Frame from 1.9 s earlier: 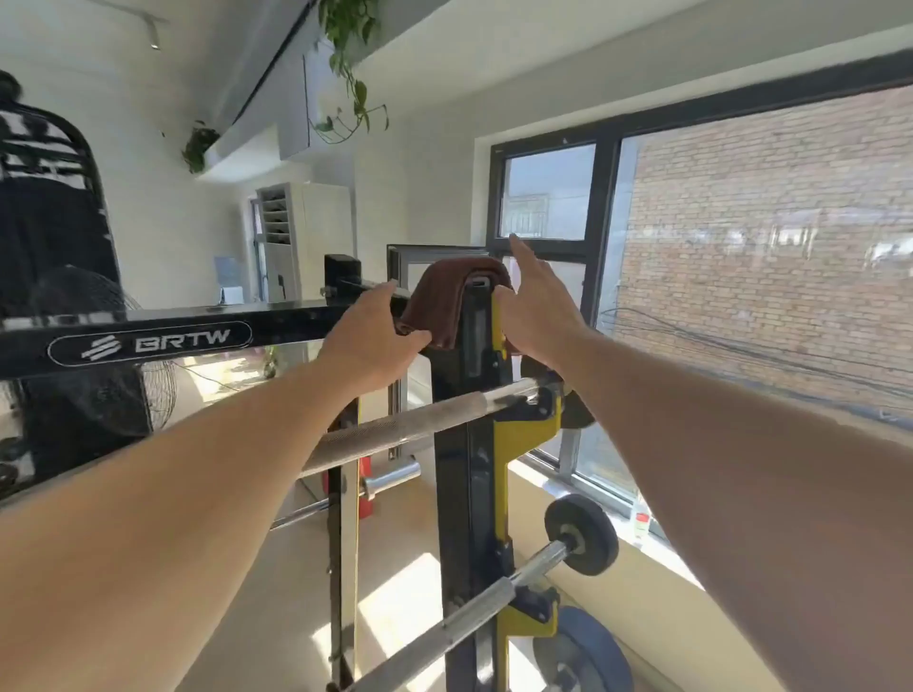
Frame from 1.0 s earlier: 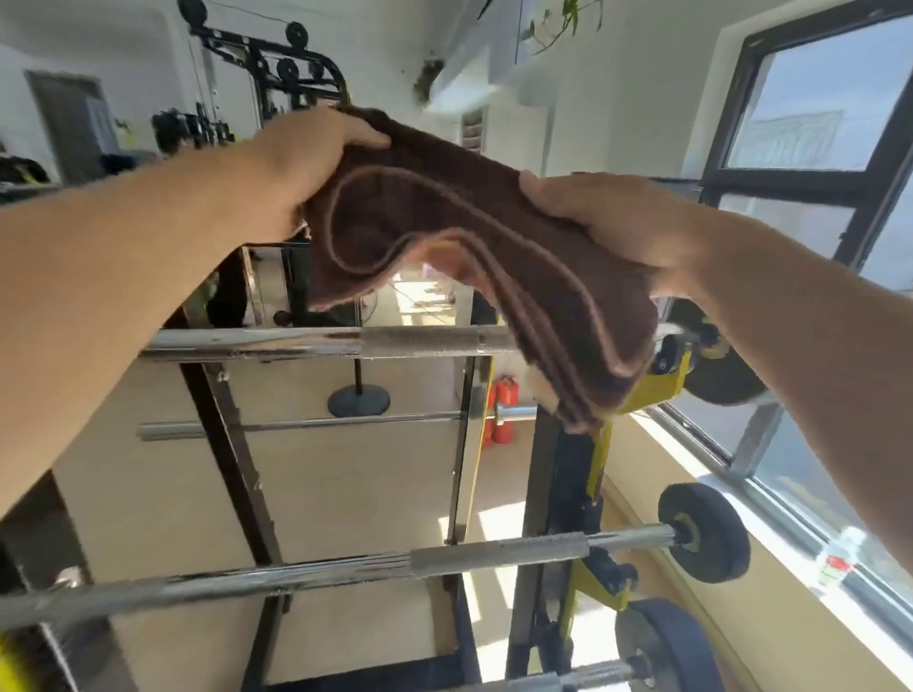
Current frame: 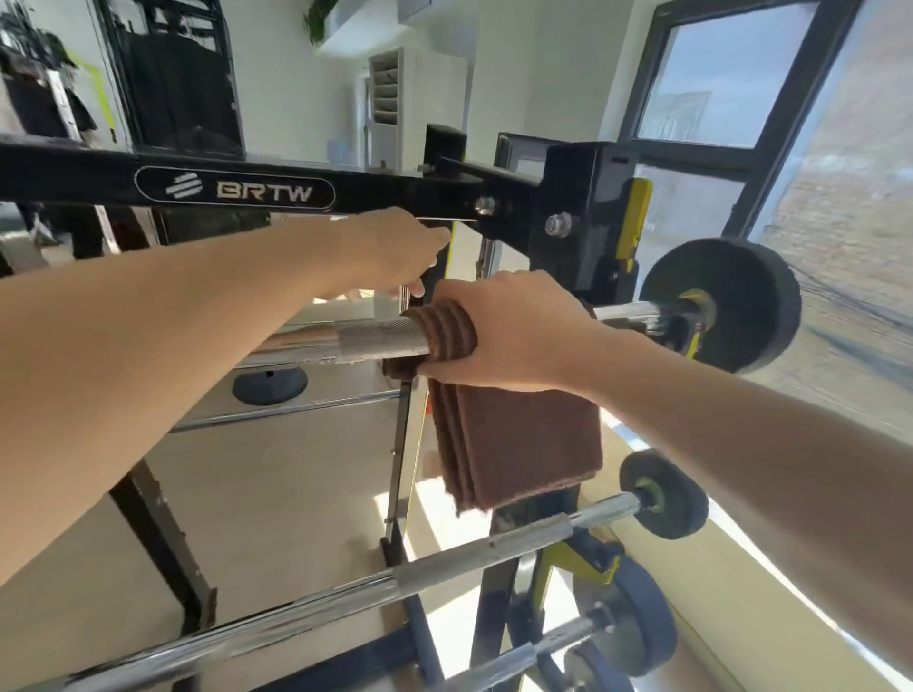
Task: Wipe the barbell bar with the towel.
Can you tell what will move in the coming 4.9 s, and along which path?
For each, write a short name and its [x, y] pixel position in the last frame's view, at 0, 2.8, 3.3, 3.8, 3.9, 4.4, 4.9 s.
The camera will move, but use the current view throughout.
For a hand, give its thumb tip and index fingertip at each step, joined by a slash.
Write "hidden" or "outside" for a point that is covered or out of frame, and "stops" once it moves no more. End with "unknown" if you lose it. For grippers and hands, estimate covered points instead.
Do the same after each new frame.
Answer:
brown towel: [506, 417] hidden hidden hidden hidden outside outside

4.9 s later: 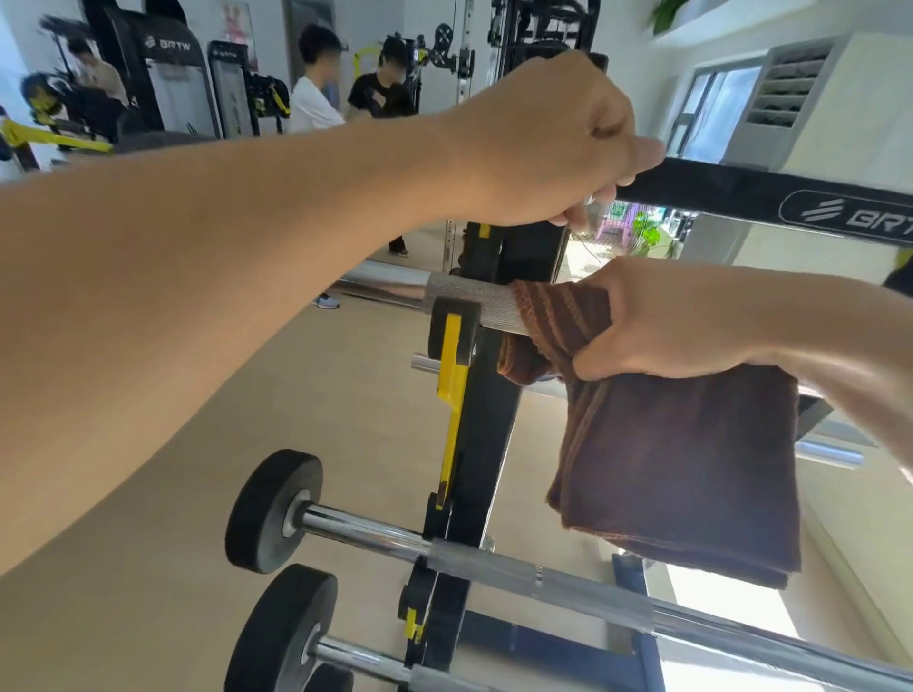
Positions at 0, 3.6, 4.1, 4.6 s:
brown towel: [671, 428] hidden [637, 329] [645, 345]

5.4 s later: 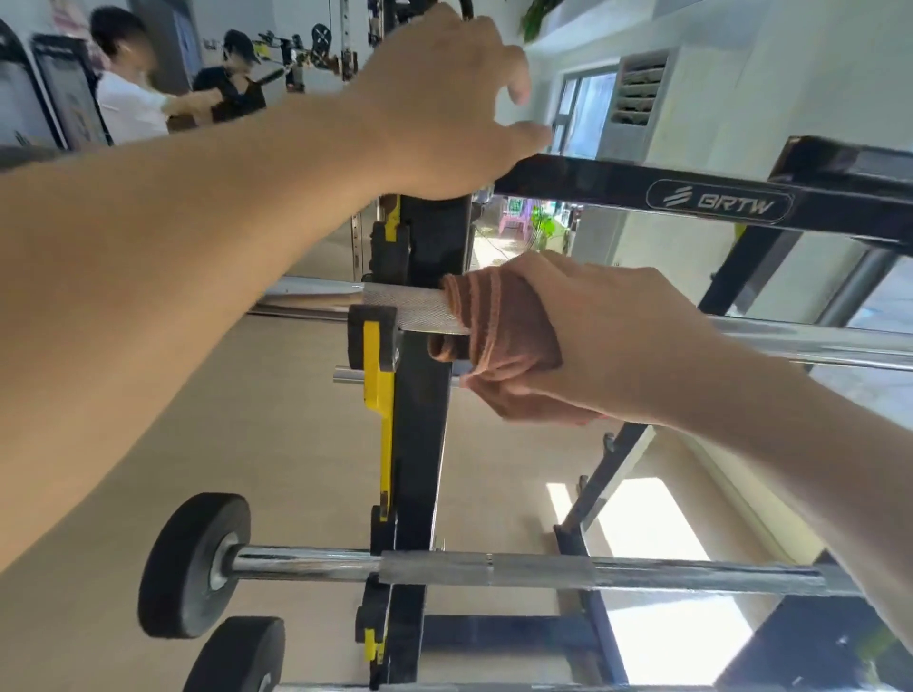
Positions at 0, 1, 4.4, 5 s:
brown towel: [506, 340] [495, 392] outside outside
left hand: [545, 121]/[518, 81] [503, 197]/[497, 238] outside outside
right hand: [495, 383]/[501, 287] [466, 348]/[491, 304] outside outside

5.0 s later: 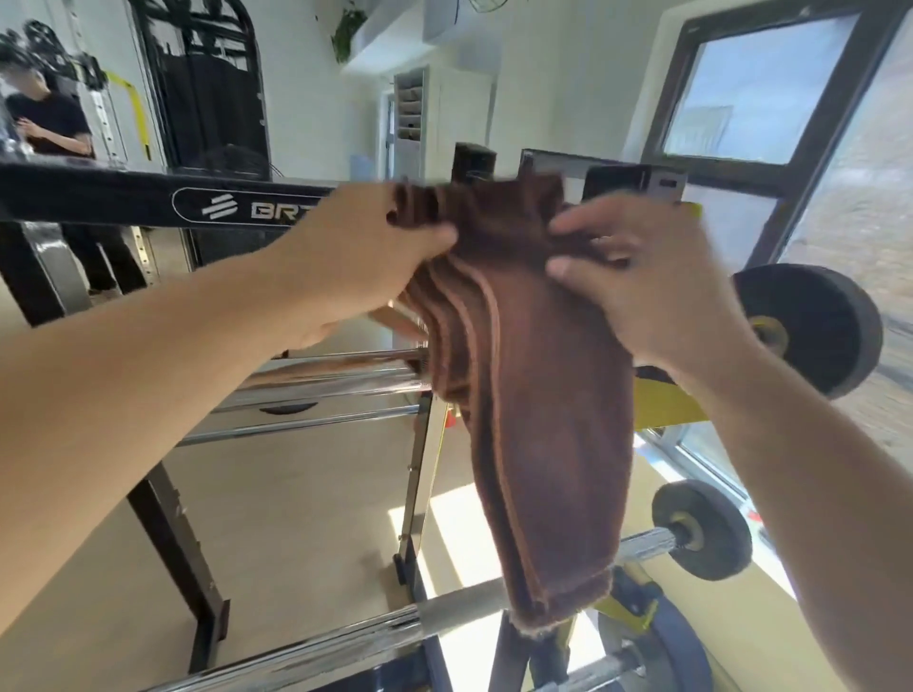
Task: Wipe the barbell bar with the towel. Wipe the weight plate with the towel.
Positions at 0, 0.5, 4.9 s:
brown towel: [535, 378] [504, 421] [531, 395]
left hand: [463, 225]/[447, 208] [441, 279]/[434, 310] [537, 290]/[517, 318]
right hand: [542, 247]/[554, 212] [477, 403]/[458, 359] [526, 398]/[529, 324]

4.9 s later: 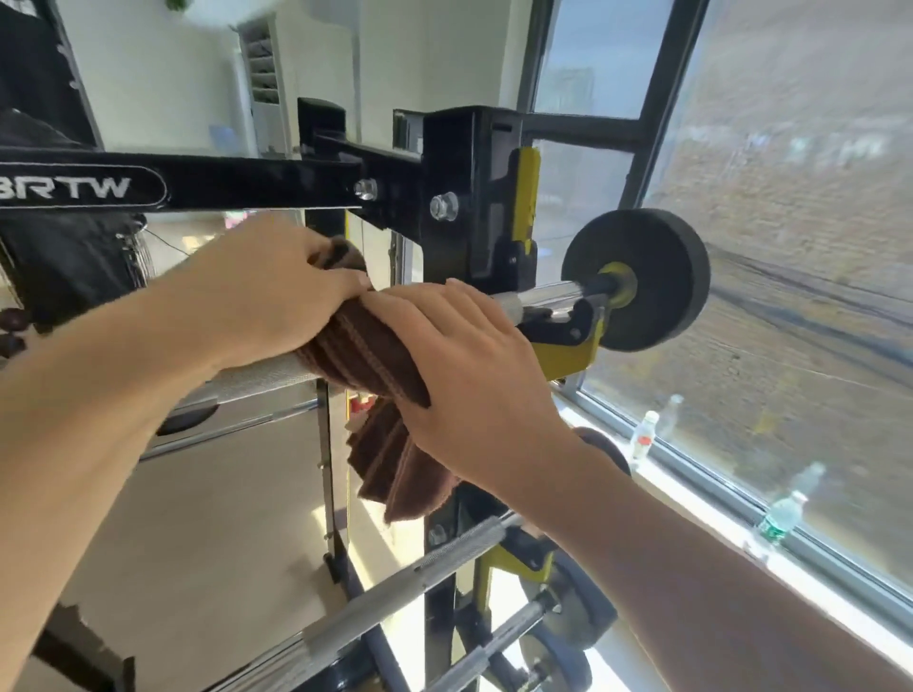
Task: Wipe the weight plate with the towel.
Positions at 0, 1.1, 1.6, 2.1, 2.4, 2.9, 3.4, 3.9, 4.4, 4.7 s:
brown towel: [388, 378] [614, 359] [580, 276] [618, 517] [580, 602] [554, 639] [608, 507] [533, 532] [532, 520] [570, 543]
left hand: [375, 258]/[362, 293] [545, 232]/[552, 163] [552, 225]/[552, 156] [598, 447]/[588, 483] [599, 512]/[587, 519] [567, 584]/[577, 581] [573, 476]/[574, 471] [501, 513]/[520, 501] [507, 527]/[514, 510] [512, 519]/[514, 508]
right hand: [385, 382]/[373, 298] [539, 233]/[524, 248] [634, 217]/[620, 283] [687, 456]/[665, 466] [606, 549]/[579, 566] [615, 601]/[590, 607] [661, 500]/[653, 497] [521, 540]/[509, 494] [517, 521]/[523, 509] [524, 532]/[523, 516]

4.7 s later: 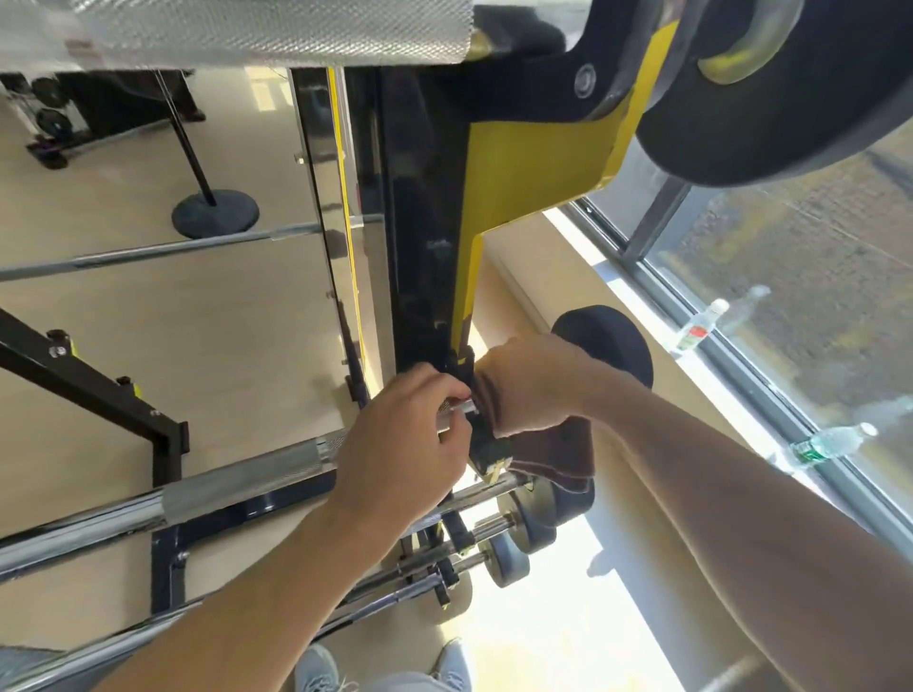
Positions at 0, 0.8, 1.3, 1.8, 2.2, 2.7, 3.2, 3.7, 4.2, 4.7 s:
brown towel: [539, 445] [489, 402] [534, 403] [527, 476] [417, 506] [354, 461] [251, 466] [327, 519] [357, 445] [315, 456]
left hand: [461, 409]/[469, 396] [467, 418]/[468, 398] [494, 413]/[488, 401] [524, 479]/[518, 491] [399, 517]/[418, 492] [275, 548]/[270, 464] [62, 561]/[77, 484] [212, 451]/[218, 382] [118, 500]/[154, 411] [121, 497]/[136, 412]
right hand: [486, 421]/[490, 402] [487, 401]/[482, 373] [546, 463]/[539, 406] [545, 577]/[556, 521] [480, 498]/[498, 487] [329, 486]/[323, 439] [154, 505]/[185, 528] [288, 464]/[297, 445] [228, 493]/[231, 470] [329, 469]/[325, 440]

